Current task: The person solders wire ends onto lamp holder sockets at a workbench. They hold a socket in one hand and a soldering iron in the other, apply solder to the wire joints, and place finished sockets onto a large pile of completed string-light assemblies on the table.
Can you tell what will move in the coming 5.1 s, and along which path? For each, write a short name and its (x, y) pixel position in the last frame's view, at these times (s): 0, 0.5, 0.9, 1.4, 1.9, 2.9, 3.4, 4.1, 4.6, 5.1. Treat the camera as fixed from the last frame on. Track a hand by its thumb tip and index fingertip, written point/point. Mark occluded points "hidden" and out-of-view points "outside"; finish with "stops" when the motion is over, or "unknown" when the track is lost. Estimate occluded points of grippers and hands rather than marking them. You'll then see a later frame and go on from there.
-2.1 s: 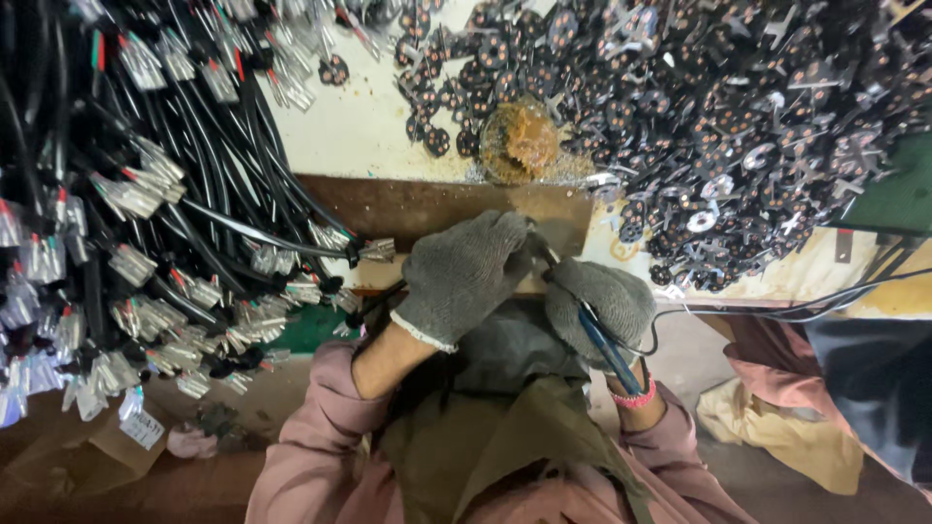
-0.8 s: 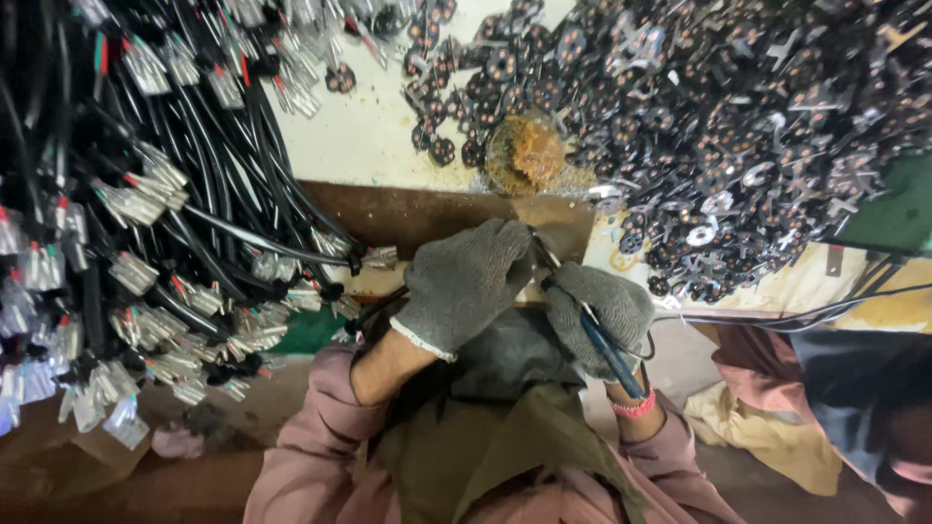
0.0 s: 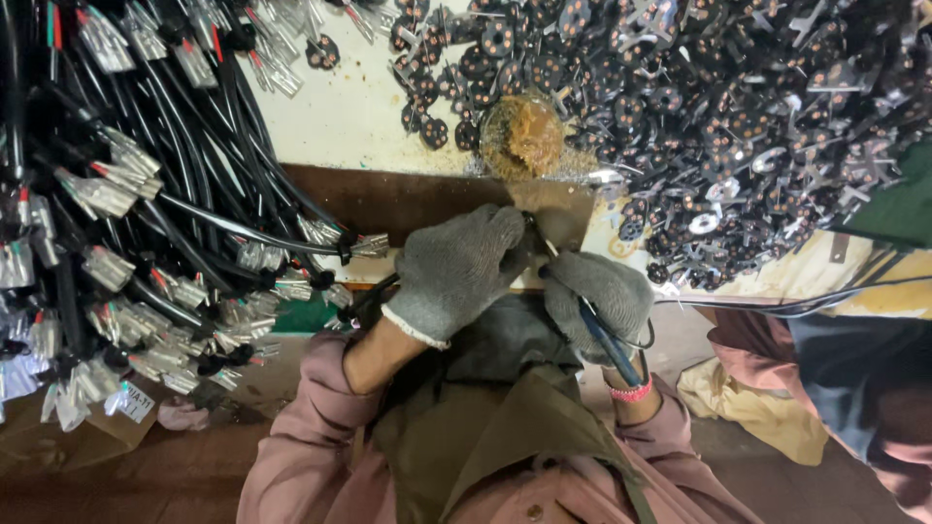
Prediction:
blue-handled soldering iron: (596, 322) (672, 354) (606, 310) (570, 292) (569, 317) (589, 313) (577, 315) (610, 285) (612, 302) (601, 303)
black cable with socket and coloured wire ends: (524, 220) (499, 230) (511, 232) (507, 237) (509, 237) (512, 242) (510, 252) (512, 237) (443, 129) (466, 112)
left hand: (523, 251)/(514, 233) (489, 232)/(478, 243) (500, 242)/(494, 240) (515, 266)/(496, 244) (496, 252)/(488, 237) (505, 277)/(489, 255) (500, 289)/(506, 267) (508, 270)/(518, 255) (465, 171)/(462, 160) (476, 150)/(470, 145)
right hand: (553, 288)/(569, 277) (599, 293)/(629, 284) (559, 274)/(584, 258) (532, 241)/(560, 222) (522, 278)/(533, 256) (548, 299)/(544, 270) (539, 297)/(533, 265) (536, 260)/(563, 241) (567, 247)/(585, 240) (558, 250)/(564, 237)

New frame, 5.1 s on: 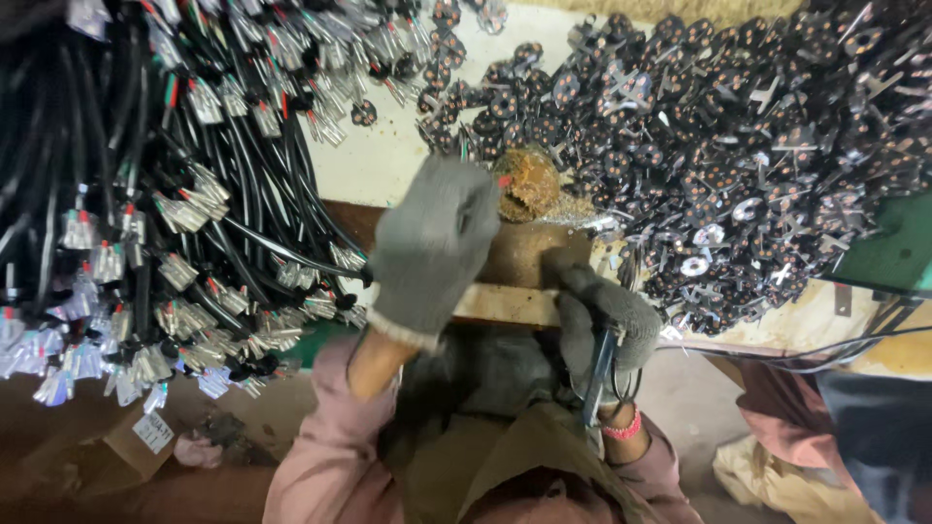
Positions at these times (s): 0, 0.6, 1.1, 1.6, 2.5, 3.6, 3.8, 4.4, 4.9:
blue-handled soldering iron: (607, 346) (573, 336) (577, 336) (567, 342) (575, 334) (583, 363) (586, 364) (590, 365) (580, 364)
black cable with socket and coloured wire ends: (481, 167) (527, 289) (523, 284) (536, 289) (525, 269) (529, 265) stops
left hand: (489, 198)/(483, 194) (525, 313)/(527, 299) (520, 307)/(514, 290) (523, 302)/(528, 283) (515, 281)/(516, 262) (525, 291)/(521, 272) stops
right hand: (567, 294)/(572, 282) (530, 309)/(556, 274) (529, 304)/(556, 270) (534, 304)/(560, 283) (531, 277)/(556, 266) (541, 342)/(556, 318) (541, 338)/(558, 316) (546, 336)/(559, 314) (550, 332)/(557, 311)

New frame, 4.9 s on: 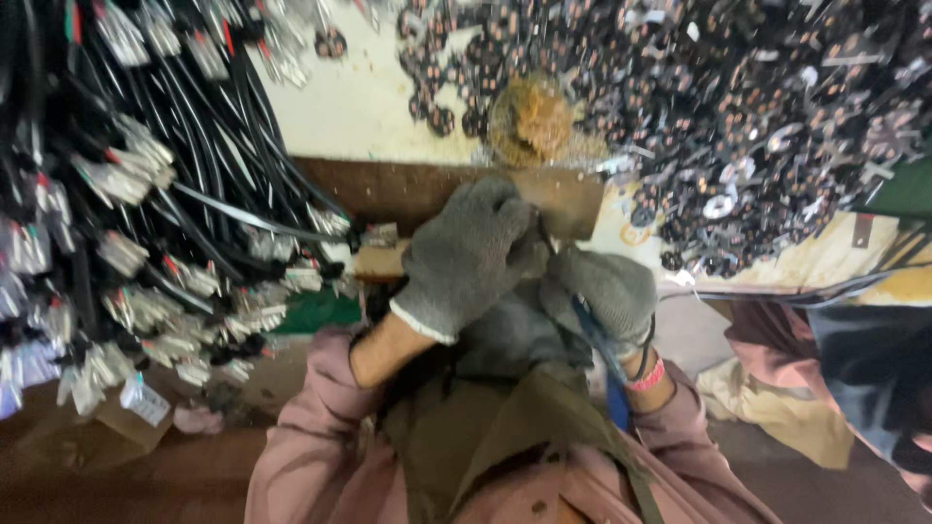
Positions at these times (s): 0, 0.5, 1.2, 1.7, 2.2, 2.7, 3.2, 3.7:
blue-handled soldering iron: (585, 316) (584, 319) (655, 275) (637, 263) (598, 255) (540, 289) (638, 306) (614, 285)
black cable with socket and coloured wire ends: (533, 215) (528, 219) (531, 206) (493, 210) (494, 203) (494, 207) (537, 219) (504, 227)
left hand: (527, 247)/(524, 219) (520, 258)/(516, 228) (517, 216)/(514, 211) (485, 215)/(483, 210) (483, 217)/(480, 212) (483, 209)/(478, 211) (522, 240)/(519, 228) (464, 258)/(459, 228)
right hand: (551, 284)/(559, 262) (547, 297)/(559, 270) (611, 251)/(614, 243) (614, 207)/(633, 195) (553, 205)/(601, 181) (556, 239)/(545, 204) (584, 265)/(594, 248) (569, 220)/(600, 209)

